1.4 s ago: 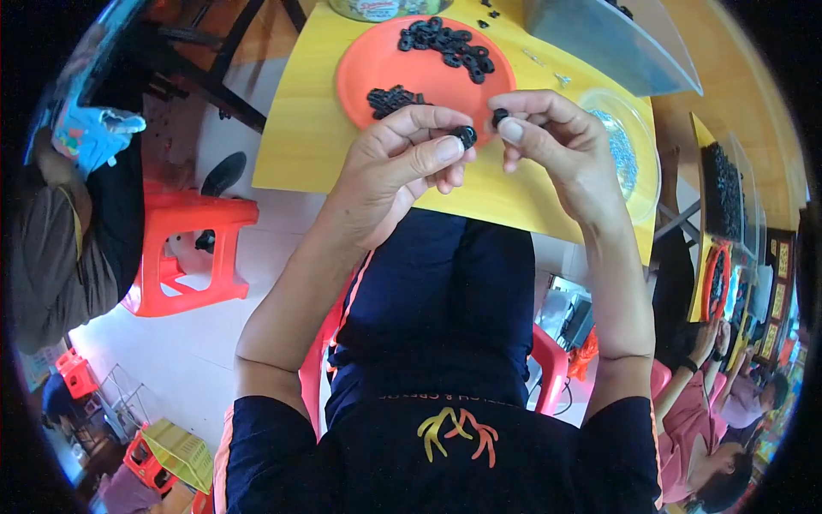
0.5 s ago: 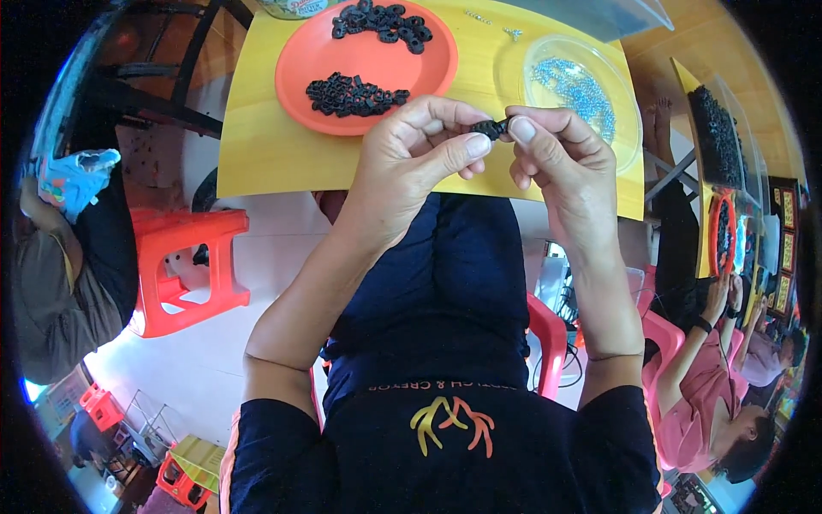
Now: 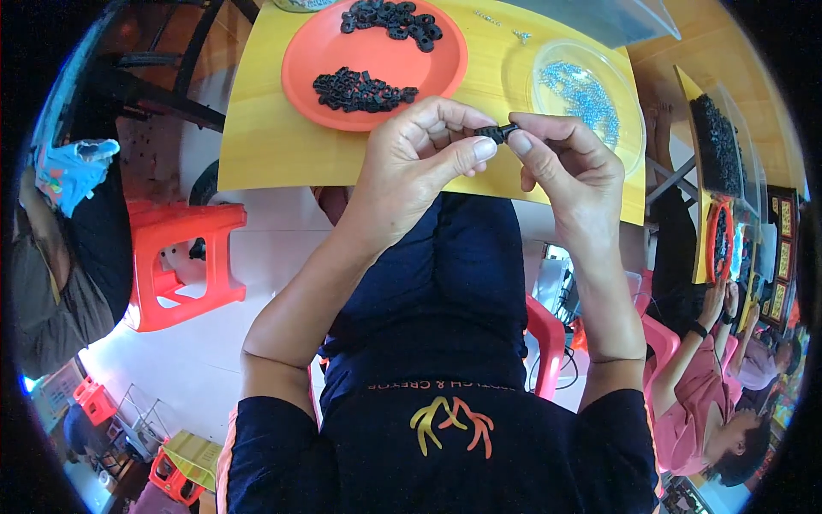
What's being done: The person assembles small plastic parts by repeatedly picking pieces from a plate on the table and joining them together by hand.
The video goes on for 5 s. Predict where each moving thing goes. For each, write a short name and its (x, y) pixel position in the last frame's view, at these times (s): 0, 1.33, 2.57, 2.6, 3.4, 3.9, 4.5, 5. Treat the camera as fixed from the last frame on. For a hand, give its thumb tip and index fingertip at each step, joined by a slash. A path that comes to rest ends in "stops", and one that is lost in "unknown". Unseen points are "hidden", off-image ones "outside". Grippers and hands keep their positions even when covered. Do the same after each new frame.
black plastic ring piece: (488, 134) (493, 139) (501, 138) (501, 139) (509, 139) (506, 161) (504, 155) (521, 156)
small black plastic clip: (509, 130) (509, 140) (517, 141) (516, 142) (523, 142) (524, 166) (522, 161) (545, 158)
left hand: (489, 145)/(487, 126) (494, 148)/(495, 133) (495, 147)/(501, 131) (495, 148)/(501, 133) (504, 144)/(504, 131) (502, 170)/(509, 155) (493, 165)/(499, 143) (509, 172)/(530, 136)
right hand: (520, 137)/(517, 123) (519, 144)/(524, 154) (536, 144)/(524, 148) (535, 145)/(524, 150) (539, 142)/(533, 150) (536, 175)/(542, 176) (525, 165)/(501, 168) (567, 144)/(491, 146)

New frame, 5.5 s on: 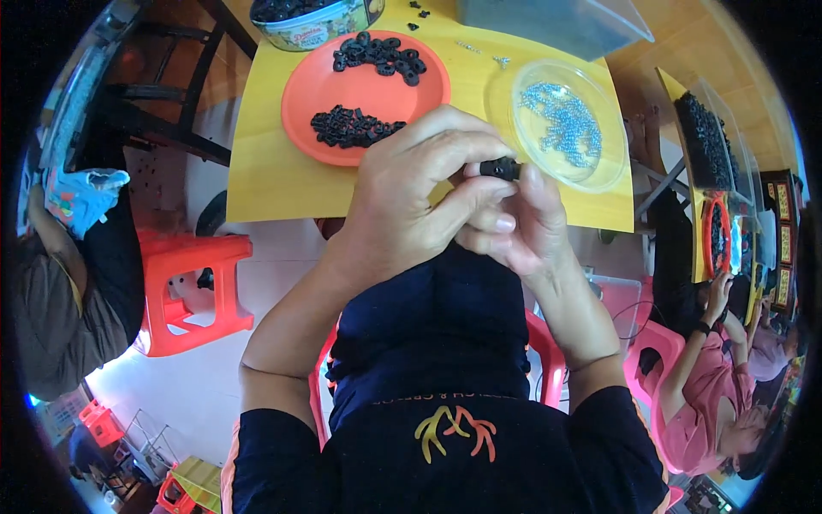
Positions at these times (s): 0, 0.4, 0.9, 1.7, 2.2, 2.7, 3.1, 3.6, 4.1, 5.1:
black plastic ring piece: hidden hidden hidden (380, 82) (424, 123) (492, 143) (504, 156) (443, 169) (387, 184) (390, 154)
tiny metal pin: hidden hidden hidden hidden hidden (552, 137) (526, 146) (454, 161) (393, 177) (395, 149)
left hand: (489, 186)/(504, 153) (349, 23)/(342, 8) (378, 58)/(382, 54) (378, 87)/(388, 70) (418, 128)/(432, 111) (487, 158)/(496, 135) (503, 169)/(506, 148) (449, 184)/(458, 174) (387, 194)/(391, 179) (390, 168)/(392, 146)
right hand: (533, 163)/(466, 161) (459, 191)/(445, 190) (446, 199)/(439, 200) (577, 159)/(575, 149) (543, 154)/(536, 146) (553, 148)/(545, 128) (529, 157)/(524, 139) (483, 194)/(455, 167) (424, 114)/(420, 104) (434, 127)/(427, 112)

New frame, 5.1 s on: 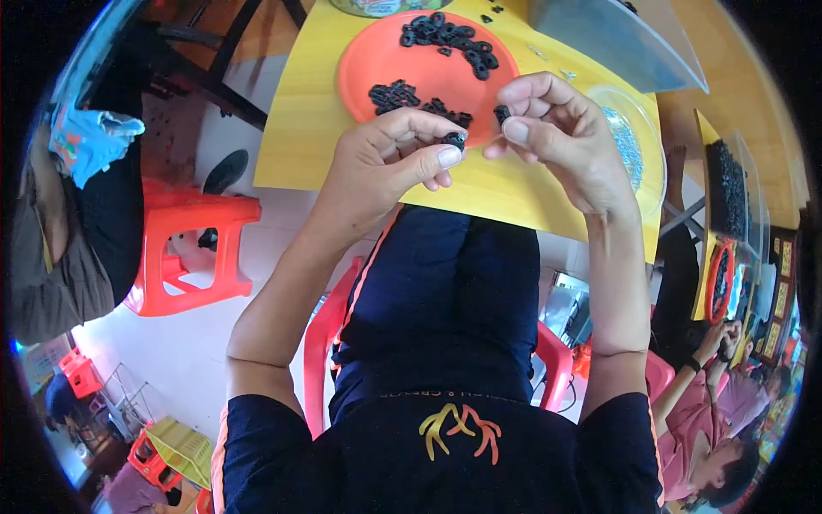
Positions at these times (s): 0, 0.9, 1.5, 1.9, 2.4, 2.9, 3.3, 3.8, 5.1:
black plastic ring piece: (453, 141) (524, 155) (525, 154) (524, 157) (526, 170) (537, 165) (535, 183) (548, 196) (547, 187)
small black plastic clip: (502, 114) (567, 144) (543, 153) (543, 156) (541, 170) (553, 165) (547, 179) (563, 196) (560, 188)
tiny metal pin: (460, 137) (528, 153) hidden hidden hidden hidden hidden hidden hidden
left hand: (452, 156)/(456, 133) (519, 168)/(525, 144) (519, 169)/(524, 143) (515, 170)/(521, 147) (514, 181)/(524, 167) (523, 174)/(531, 162) (522, 189)/(535, 177) (531, 202)/(543, 186) (533, 189)/(546, 174)
right hand: (513, 126)/(505, 108) (591, 152)/(568, 126) (557, 158)/(547, 139) (551, 165)/(546, 146) (549, 171)/(544, 162) (556, 169)/(560, 162) (552, 190)/(553, 189) (565, 203)/(573, 208) (565, 195)/(564, 210)

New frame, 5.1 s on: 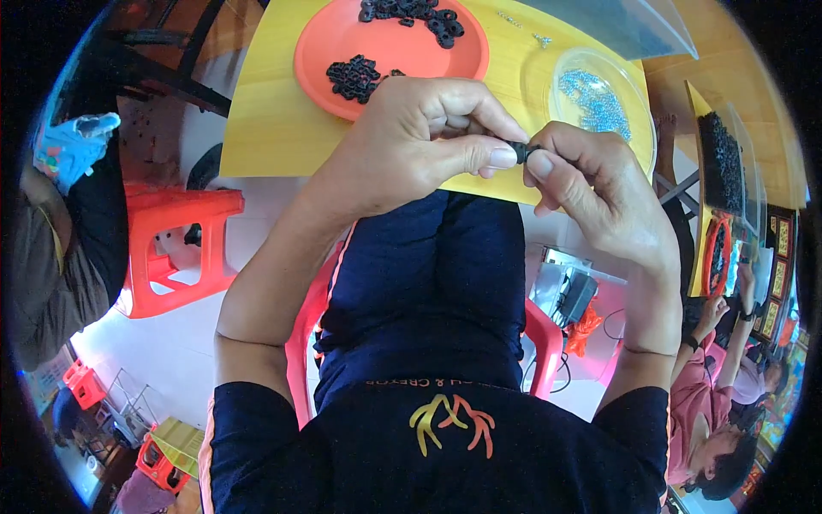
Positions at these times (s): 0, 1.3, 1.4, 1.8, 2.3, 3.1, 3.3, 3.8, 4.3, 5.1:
black plastic ring piece: (516, 152) (499, 139) (500, 135) (502, 138) (517, 168) (543, 152) (549, 150) (445, 39) hidden hidden
small black plastic clip: (530, 152) (508, 139) (509, 135) (511, 138) (534, 175) (567, 158) (573, 156) (465, 39) hidden hidden
left hand: (500, 155)/(514, 138) (492, 143)/(501, 133) (492, 139)/(501, 129) (495, 141)/(503, 127) (505, 169)/(519, 156) (522, 158)/(546, 127) (526, 155)/(552, 127) (456, 55)/(450, 29) outside (421, 38)/(432, 30)
right hand: (535, 159)/(538, 177) (517, 148)/(524, 152) (515, 145)/(523, 149) (515, 148)/(522, 156) (544, 178)/(499, 154) (596, 157)/(521, 132) (595, 149)/(531, 124) (504, 130)/(479, 118) (471, 134)/(465, 133) (465, 141)/(459, 140)

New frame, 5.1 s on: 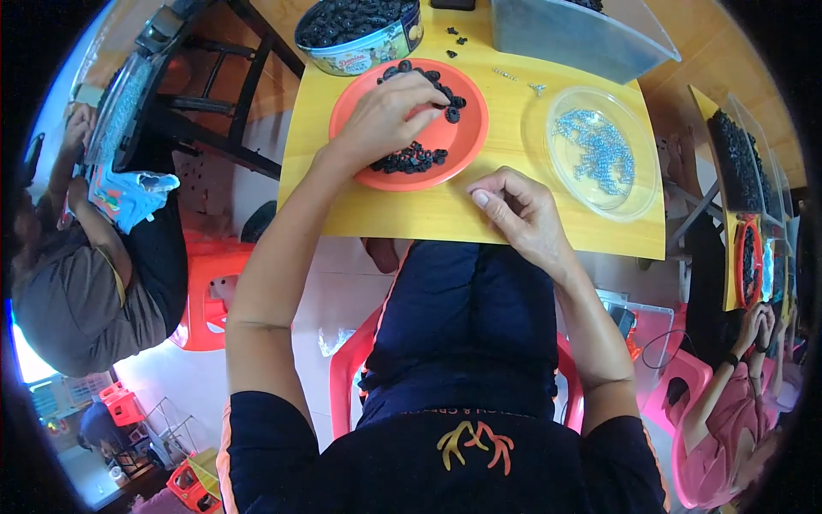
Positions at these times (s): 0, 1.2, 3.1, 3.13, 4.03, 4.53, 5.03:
black plastic ring piece: hidden (472, 195) (535, 197) (535, 197) (428, 219) (417, 207) (411, 198)
left hand: (431, 107)/(440, 99) (469, 210)/(476, 179) (532, 209)/(530, 189) (531, 208)/(529, 188) (427, 230)/(424, 213) (415, 218)/(414, 203) (412, 209)/(410, 195)
right hand: (477, 197)/(474, 196) (591, 184)/(586, 177) (556, 188)/(544, 175) (554, 190)/(542, 176) (449, 133)/(451, 123) (427, 138)/(430, 127) (416, 140)/(420, 128)

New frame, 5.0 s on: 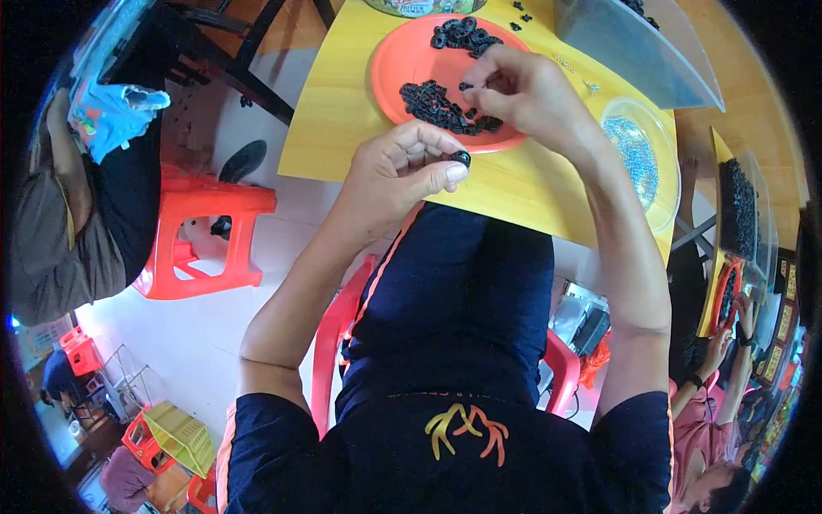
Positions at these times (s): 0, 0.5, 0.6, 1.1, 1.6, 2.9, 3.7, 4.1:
black plastic ring piece: (459, 159) (501, 159) (511, 164) (528, 172) (529, 175) (542, 178) (532, 172) (540, 176)
small black plastic clip: (466, 87) (527, 153) (528, 158) (546, 171) (545, 174) (555, 180) (542, 173) (550, 178)
left hand: (459, 171)/(457, 156) (499, 174)/(498, 152) (507, 180)/(509, 155) (524, 185)/(527, 159) (524, 188)/(528, 163) (526, 186)/(541, 172) (524, 176)/(531, 166) (528, 180)/(540, 171)
right hand: (470, 100)/(476, 89) (545, 158)/(527, 139) (546, 162)/(527, 144) (561, 180)/(546, 161) (560, 179)/(549, 162) (564, 183)/(562, 192) (551, 176)/(554, 185) (562, 179)/(555, 189)

